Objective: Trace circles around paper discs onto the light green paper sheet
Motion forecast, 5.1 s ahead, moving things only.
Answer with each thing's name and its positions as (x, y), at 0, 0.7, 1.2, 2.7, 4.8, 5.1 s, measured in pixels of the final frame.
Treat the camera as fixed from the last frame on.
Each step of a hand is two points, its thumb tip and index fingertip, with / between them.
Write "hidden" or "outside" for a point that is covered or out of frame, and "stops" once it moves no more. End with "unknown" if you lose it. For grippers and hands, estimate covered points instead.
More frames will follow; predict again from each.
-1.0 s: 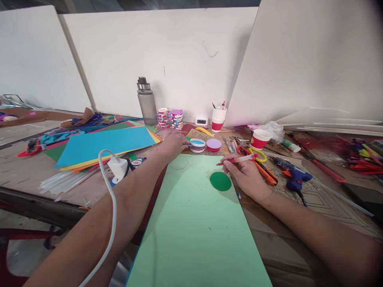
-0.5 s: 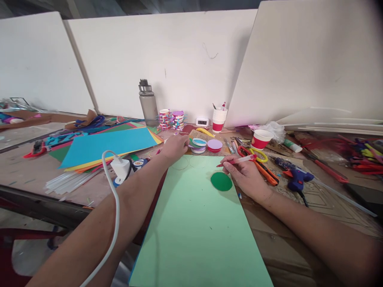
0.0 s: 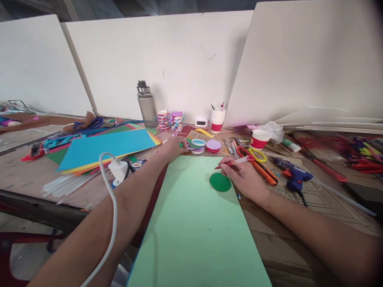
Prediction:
red and white pen: (236, 162) (235, 163) (235, 163) (238, 157) (217, 137) (220, 135)
large purple and green paper disc: (192, 145) (195, 147) (195, 147) (200, 137) (188, 134) (188, 134)
small purple paper disc: (213, 144) (213, 144) (213, 144) (213, 144) (212, 141) (213, 136)
left hand: (188, 150)/(184, 150) (184, 139)/(184, 138) (180, 138)/(180, 132) (199, 136)/(194, 139) (185, 129)/(183, 129) (186, 129)/(183, 130)
right hand: (222, 164)/(220, 170) (221, 166)/(221, 176) (220, 167)/(220, 176) (226, 158)/(222, 164) (209, 144)/(215, 142) (211, 137)/(217, 144)

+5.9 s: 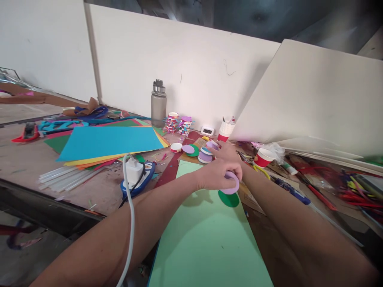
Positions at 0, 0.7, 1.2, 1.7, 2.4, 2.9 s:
red and white pen: (224, 145) (219, 143) (223, 149) (232, 148) (239, 147) (213, 156)
large purple and green paper disc: (230, 183) (226, 196) (223, 174) (205, 162) (202, 159) hidden
red and white paper cup bottom: (220, 159) (220, 159) (219, 156) (218, 152) (208, 151) hidden
left hand: (228, 183)/(237, 183) (226, 196)/(235, 200) (225, 170)/(228, 170) (221, 140)/(215, 156) (211, 138)/(212, 152) unknown
right hand: (208, 147)/(213, 146) (212, 147)/(217, 148) (220, 160)/(219, 155) (216, 160)/(217, 148) (230, 152)/(229, 153) (205, 158)/(209, 160)

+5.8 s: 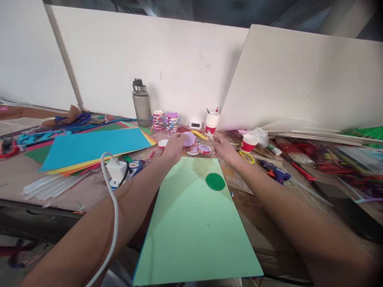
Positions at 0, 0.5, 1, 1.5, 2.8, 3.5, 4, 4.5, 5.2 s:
red and white pen: (211, 137) (211, 148) (210, 158) (210, 158) hidden hidden hidden hidden hidden
red-handled scissors: hidden hidden (231, 153) (233, 153) (214, 152) (210, 155) stops
left hand: (190, 136)/(189, 135) (193, 137)/(190, 135) (201, 138)/(199, 136) (199, 138)/(195, 136) (200, 130)/(195, 128) (198, 134)/(192, 133) (199, 134)/(193, 131) (201, 134)/(196, 131) (201, 135)/(196, 133)
right hand: (211, 143)/(209, 143) (212, 153)/(212, 152) (235, 154)/(239, 155) (234, 156)/(238, 152) (206, 152)/(204, 149) (201, 156)/(201, 156) (201, 157)/(207, 161) (203, 155)/(208, 162) (203, 155)/(209, 163)

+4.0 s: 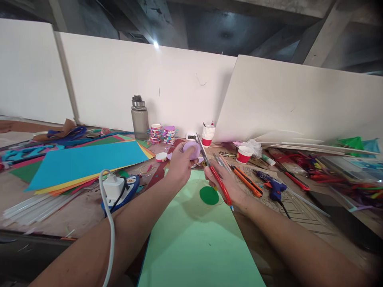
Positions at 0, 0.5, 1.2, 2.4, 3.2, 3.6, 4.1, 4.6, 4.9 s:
left hand: (199, 147)/(193, 144) (200, 148)/(195, 145) (200, 149)/(196, 146) (204, 152)/(199, 148) (206, 148)/(199, 148) (208, 149)/(200, 150) (207, 150)/(201, 149) (207, 149)/(202, 149) (209, 152)/(204, 152)

